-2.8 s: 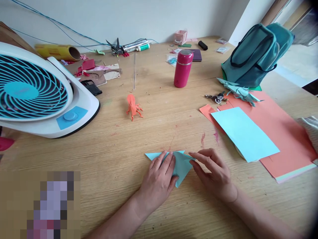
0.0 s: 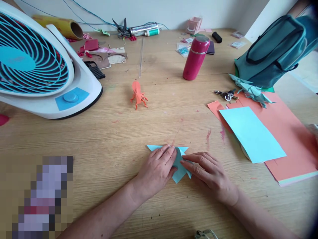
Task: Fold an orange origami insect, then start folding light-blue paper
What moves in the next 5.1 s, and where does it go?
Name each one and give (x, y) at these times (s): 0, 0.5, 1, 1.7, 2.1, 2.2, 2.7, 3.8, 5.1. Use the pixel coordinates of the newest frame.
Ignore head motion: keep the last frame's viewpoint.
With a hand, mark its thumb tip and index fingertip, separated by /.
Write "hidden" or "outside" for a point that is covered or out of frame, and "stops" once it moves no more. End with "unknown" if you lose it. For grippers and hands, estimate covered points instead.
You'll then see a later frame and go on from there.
folded light-blue origami paper: (176, 161) (177, 161) (177, 162) (177, 162) (177, 162) (176, 162) (177, 161) (202, 190) (196, 184)
left hand: (176, 166)/(178, 152) (175, 163)/(177, 151) (175, 162)/(177, 150) (174, 163)/(177, 151) (173, 163)/(176, 152) (173, 163)/(176, 153) (174, 161)/(177, 148) (173, 161)/(176, 166) (181, 172)/(185, 178)
right hand: (191, 170)/(179, 164) (191, 167)/(181, 160) (191, 170)/(181, 162) (188, 174)/(182, 171) (189, 176)/(183, 174) (189, 176)/(183, 174) (193, 164)/(187, 156) (201, 184)/(192, 177) (195, 182)/(187, 177)

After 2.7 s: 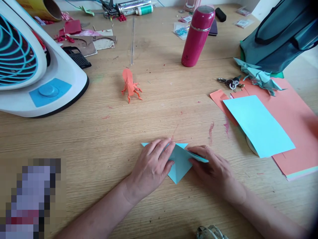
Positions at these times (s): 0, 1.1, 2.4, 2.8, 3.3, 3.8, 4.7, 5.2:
folded light-blue origami paper: (177, 159) (207, 196) (200, 190) (200, 189) (198, 190) (196, 185) (185, 173) (183, 171)
left hand: (173, 160)/(176, 145) (173, 162)/(176, 168) (182, 177)/(186, 184) (183, 178)/(187, 184) (183, 179)/(187, 186) (177, 178)/(183, 190) (174, 160)/(175, 166) (171, 162)/(176, 162)
right hand: (194, 163)/(187, 154) (206, 188)/(196, 182) (198, 185)/(189, 183) (197, 184)/(189, 184) (198, 187)/(192, 192) (196, 183)/(197, 180) (201, 166)/(199, 158) (200, 158)/(199, 150)

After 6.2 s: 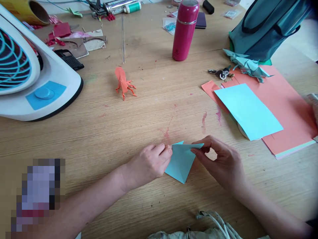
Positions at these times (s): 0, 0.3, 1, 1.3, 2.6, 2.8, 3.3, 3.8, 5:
left hand: (166, 155)/(170, 152) (165, 156)/(169, 152) (173, 162)/(172, 151) (172, 162)/(172, 150) (172, 162)/(172, 150) (172, 162)/(172, 149) (172, 163)/(172, 150) (173, 162)/(172, 149) (171, 162)/(175, 149)
right hand: (195, 149)/(193, 148) (195, 161)/(189, 163) (191, 175)/(187, 174) (192, 175)/(187, 173) (195, 178)/(185, 173) stops

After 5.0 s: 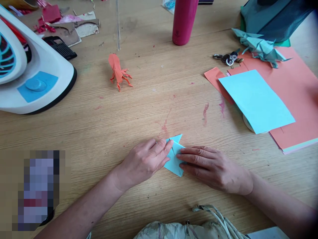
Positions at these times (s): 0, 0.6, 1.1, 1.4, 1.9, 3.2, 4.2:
left hand: (168, 156)/(173, 142) (168, 155)/(172, 143) (164, 155)/(174, 148) (163, 156)/(175, 149) (169, 162)/(176, 148) stops
right hand: (192, 173)/(182, 168) (191, 173)/(183, 168) (192, 173)/(184, 169) (192, 173)/(183, 170) (193, 161)/(180, 155) (195, 150)/(179, 149) (207, 160)/(188, 155)

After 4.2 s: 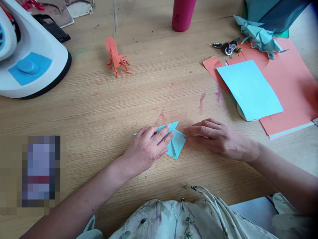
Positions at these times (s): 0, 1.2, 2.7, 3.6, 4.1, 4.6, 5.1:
folded light-blue origami paper: (171, 139) (170, 139) (165, 137) (166, 142) (163, 139) stops
left hand: (166, 146)/(173, 134) (168, 150)/(174, 137) (155, 134)/(153, 121) (163, 131)/(169, 127) (157, 124)/(156, 121) (167, 127)/(161, 122) (167, 129)/(162, 122)
right hand: (200, 143)/(183, 139) (188, 155)/(176, 142) (181, 163)/(170, 148) (179, 141)/(172, 139) (180, 141)/(172, 133) (178, 138)/(169, 131) (175, 141)/(169, 130)

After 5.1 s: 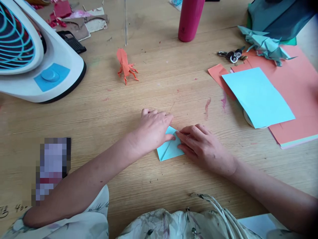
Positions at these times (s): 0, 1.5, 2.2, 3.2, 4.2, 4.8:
left hand: (172, 134)/(168, 127) (173, 138)/(167, 128) (172, 138)/(167, 128) (165, 123)/(160, 123) (167, 134)/(166, 123) (165, 138)/(174, 138)
right hand: (180, 146)/(174, 135) (184, 153)/(177, 130) (180, 147)/(174, 135) stops

